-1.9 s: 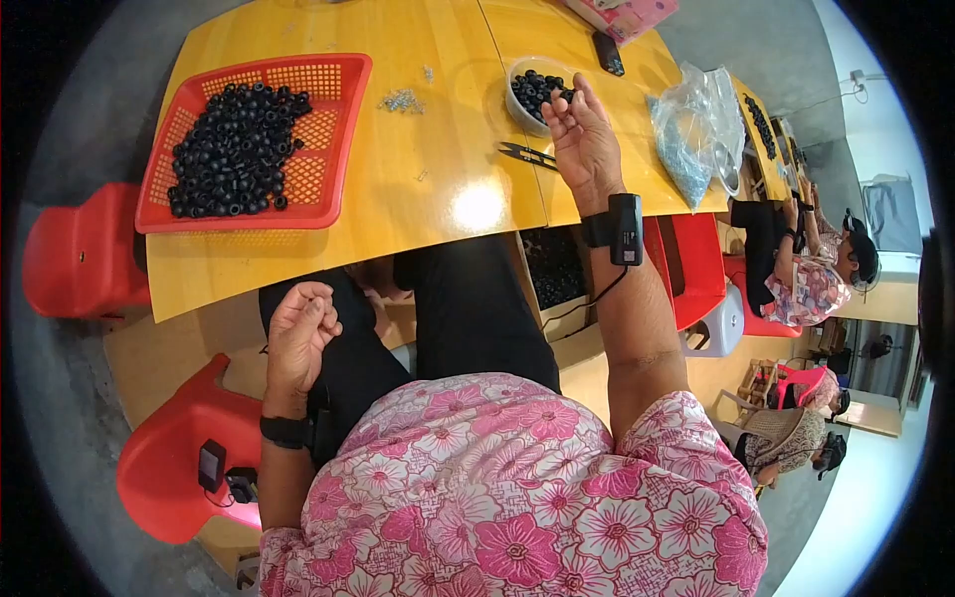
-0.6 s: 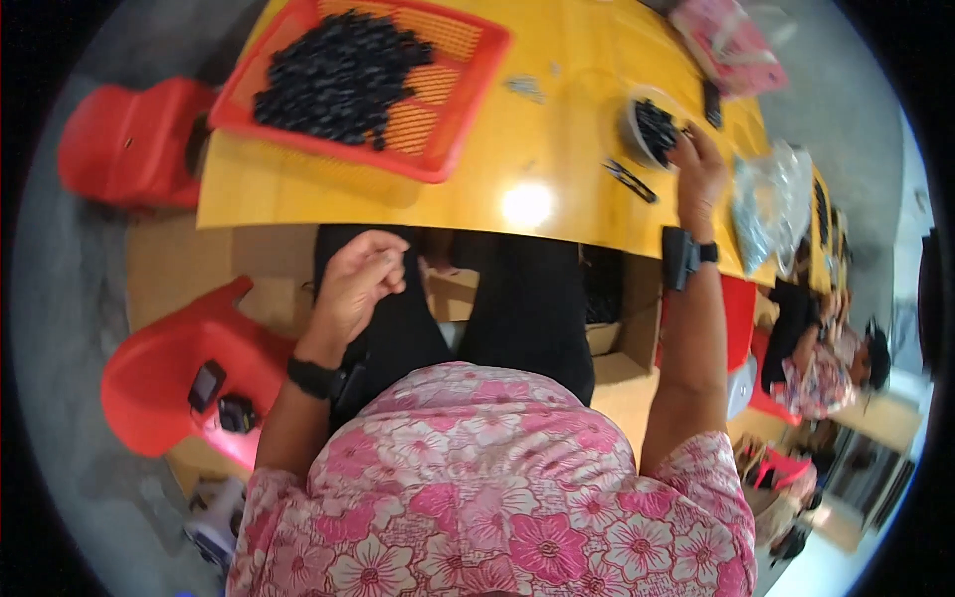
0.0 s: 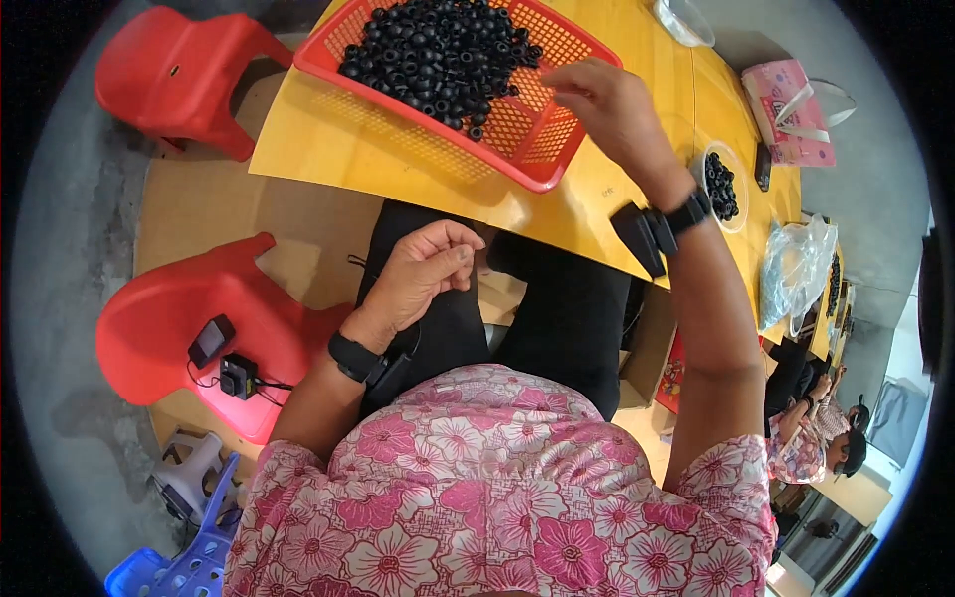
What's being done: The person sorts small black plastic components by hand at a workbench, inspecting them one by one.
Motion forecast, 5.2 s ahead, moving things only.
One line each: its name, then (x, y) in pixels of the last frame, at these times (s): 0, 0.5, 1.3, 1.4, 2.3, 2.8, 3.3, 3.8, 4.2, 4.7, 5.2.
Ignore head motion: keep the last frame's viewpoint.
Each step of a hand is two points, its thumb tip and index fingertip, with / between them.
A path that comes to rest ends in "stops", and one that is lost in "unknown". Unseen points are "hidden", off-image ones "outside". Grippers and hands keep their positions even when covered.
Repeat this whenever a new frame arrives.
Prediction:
black round plastic cap: hidden hidden (566, 253) (556, 275) (533, 252) (523, 236) (513, 235) (523, 237) stops
tiny metal spring: (606, 191) (606, 191) (606, 191) (606, 191) hidden hidden hidden (534, 243) (523, 245) stops
left hand: (466, 248)/(474, 246) (469, 249)/(479, 248) (511, 275)/(524, 234) (532, 290)/(547, 240) (528, 255)/(531, 253) (510, 237)/(525, 236) (500, 233)/(517, 233) (512, 240)/(519, 237) stops
right hand: (561, 96)/(552, 80) (509, 88)/(502, 71) (592, 251)/(563, 254) (582, 269)/(556, 279) (604, 202)/(606, 186) (603, 193)/(606, 187) (601, 197)/(602, 189) (540, 241)/(541, 222) (527, 235)/(527, 223) (526, 250)/(523, 229) (572, 146)/(564, 131)

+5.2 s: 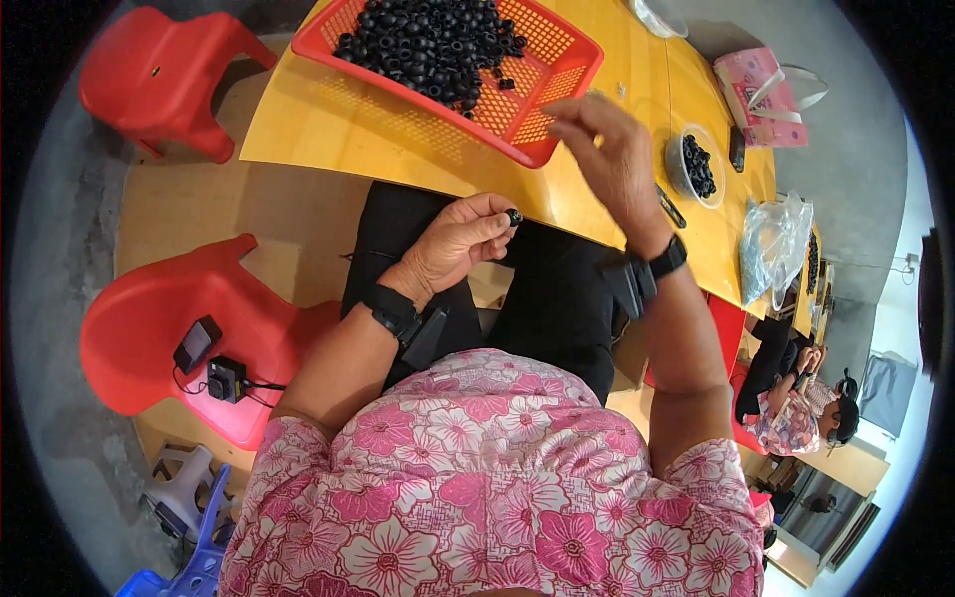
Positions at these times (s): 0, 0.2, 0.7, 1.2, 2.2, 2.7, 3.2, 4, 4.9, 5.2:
black round plastic cap: (513, 218) (520, 217) (522, 215) (517, 216) (596, 365) (592, 370) (587, 354) (585, 341) (576, 329) (575, 330)
small black plastic insert: hidden hidden hidden hidden (670, 358) (636, 377) (611, 363) (607, 349) (601, 342) (599, 341)
tiny metal spring: (516, 218) (521, 217) (526, 216) (519, 216) (584, 333) (583, 332) hidden hidden hidden hidden
left hand: (504, 216)/(511, 217) (511, 216)/(516, 218) (514, 216)/(518, 219) (508, 216)/(513, 216) (578, 373)/(591, 356) (569, 377)/(589, 361) (568, 356)/(588, 342) (563, 344)/(581, 332) (558, 338)/(575, 320) (556, 337)/(574, 319)
right hand: (561, 128)/(553, 115) (541, 81)/(532, 72) (521, 96)/(519, 79) (522, 77)/(515, 72) (658, 372)/(682, 344) (639, 385)/(644, 368) (624, 366)/(629, 353) (620, 353)/(625, 336) (613, 343)/(619, 335) unknown

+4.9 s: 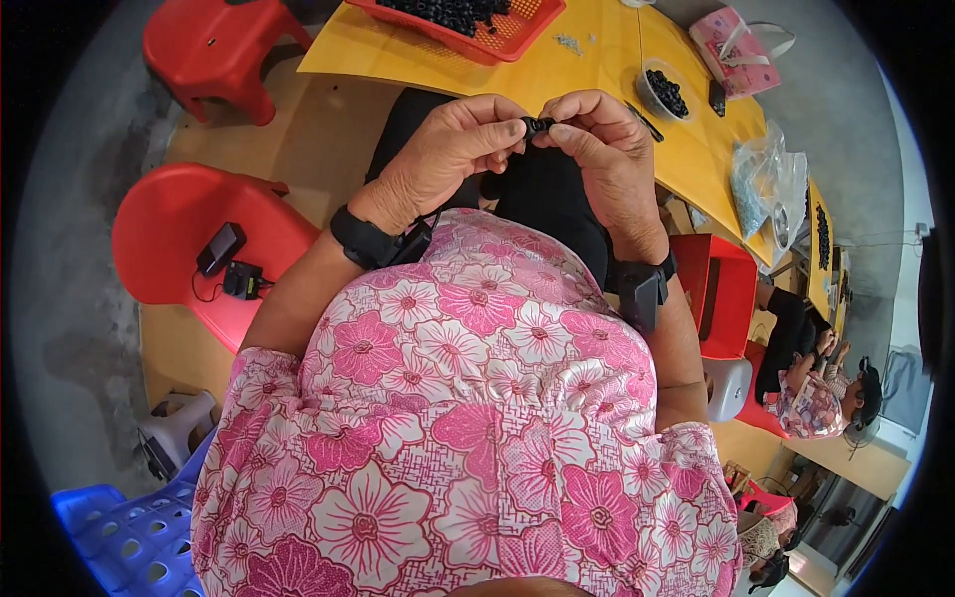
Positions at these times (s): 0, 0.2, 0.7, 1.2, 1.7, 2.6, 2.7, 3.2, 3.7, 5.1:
black round plastic cap: (528, 127) (527, 126) (526, 127) (525, 127) (525, 129) (519, 125) (517, 125) (513, 124) (506, 123) (498, 118)
small black plastic insert: (545, 124) (544, 123) (541, 122) (537, 124) (535, 127) (532, 121) (531, 121) (526, 122) (519, 122) (511, 119)
left hand: (512, 127)/(529, 126) (510, 125)/(527, 123) (510, 125)/(524, 126) (512, 128)/(520, 127) (514, 134)/(519, 132) (510, 131)/(516, 128) (509, 131)/(515, 128) (506, 129)/(513, 125) (505, 131)/(508, 123) (492, 123)/(499, 116)

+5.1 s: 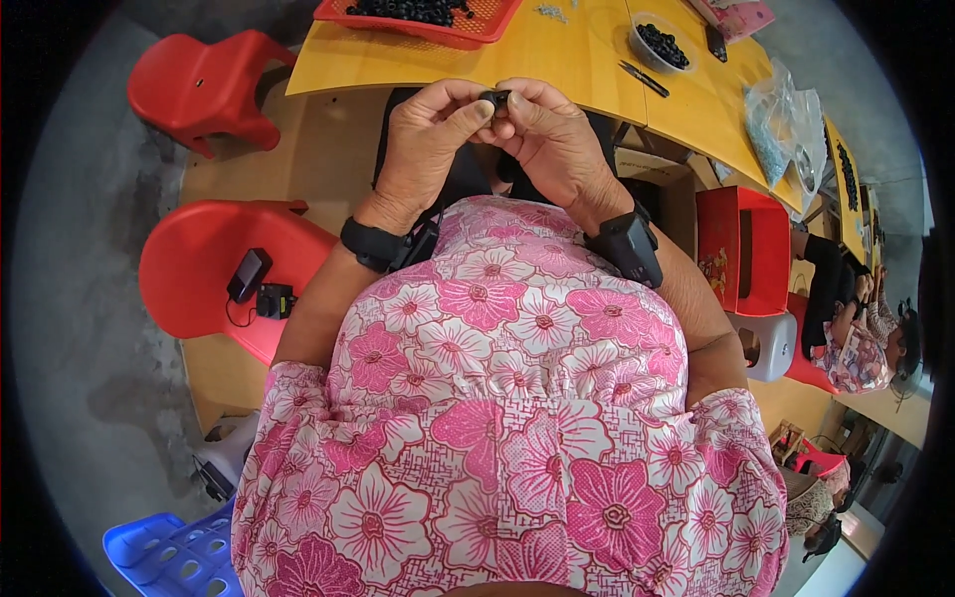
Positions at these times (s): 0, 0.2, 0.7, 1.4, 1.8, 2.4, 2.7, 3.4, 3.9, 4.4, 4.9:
left hand: (485, 106)/(491, 97) (483, 103)/(489, 96) (477, 100)/(485, 92) (481, 109)/(486, 99) (477, 112)/(485, 103) (474, 117)/(483, 102) (477, 118)/(480, 101) (479, 119)/(479, 99) (480, 122)/(481, 104) (488, 122)/(486, 105) (498, 123)/(493, 111)
right hand: (516, 99)/(498, 85) (514, 94)/(500, 81) (508, 90)/(496, 79) (504, 103)/(498, 91) (511, 100)/(496, 90) (509, 106)/(489, 103) (510, 104)/(485, 122) (506, 102)/(483, 120) (506, 107)/(489, 131) (507, 103)/(490, 124) (518, 98)/(498, 99)

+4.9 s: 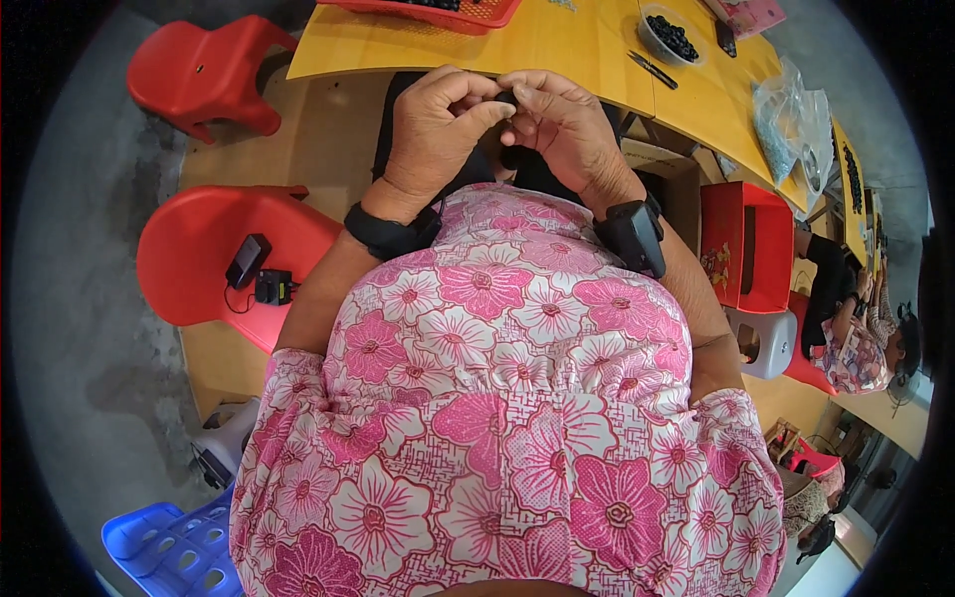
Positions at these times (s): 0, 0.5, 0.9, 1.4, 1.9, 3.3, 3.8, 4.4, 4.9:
black round plastic cap: (506, 99) (503, 99) (504, 104) (500, 107) (492, 105) (490, 110) (490, 109) (489, 101) (492, 96)
right hand: (523, 85)/(503, 85) (523, 96)/(505, 88) (525, 96)/(506, 99) (519, 97)/(502, 123) (504, 102)/(489, 114) (510, 108)/(486, 118) (510, 105)/(494, 97) (510, 95)/(497, 85) (514, 92)/(504, 84)

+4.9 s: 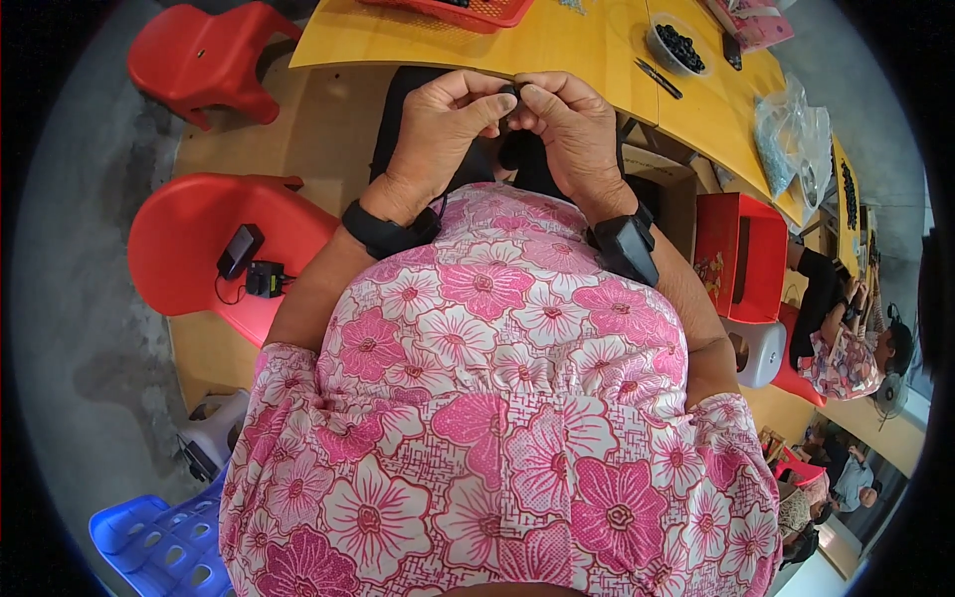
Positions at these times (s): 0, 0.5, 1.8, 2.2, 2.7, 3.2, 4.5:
black round plastic cap: (507, 93) (513, 95) (516, 100) (511, 100) (506, 97) (511, 97) (531, 97)
left hand: (507, 102)/(507, 93) (511, 105)/(513, 98) (513, 106)/(515, 98) (509, 107)/(509, 96) (503, 108)/(503, 94) (520, 117)/(519, 78) (548, 122)/(544, 81)
right hand: (529, 91)/(520, 81) (536, 95)/(525, 84) (542, 94)/(528, 85) (539, 96)/(513, 106) (536, 94)/(509, 111) (518, 108)/(507, 94) (533, 109)/(528, 87)

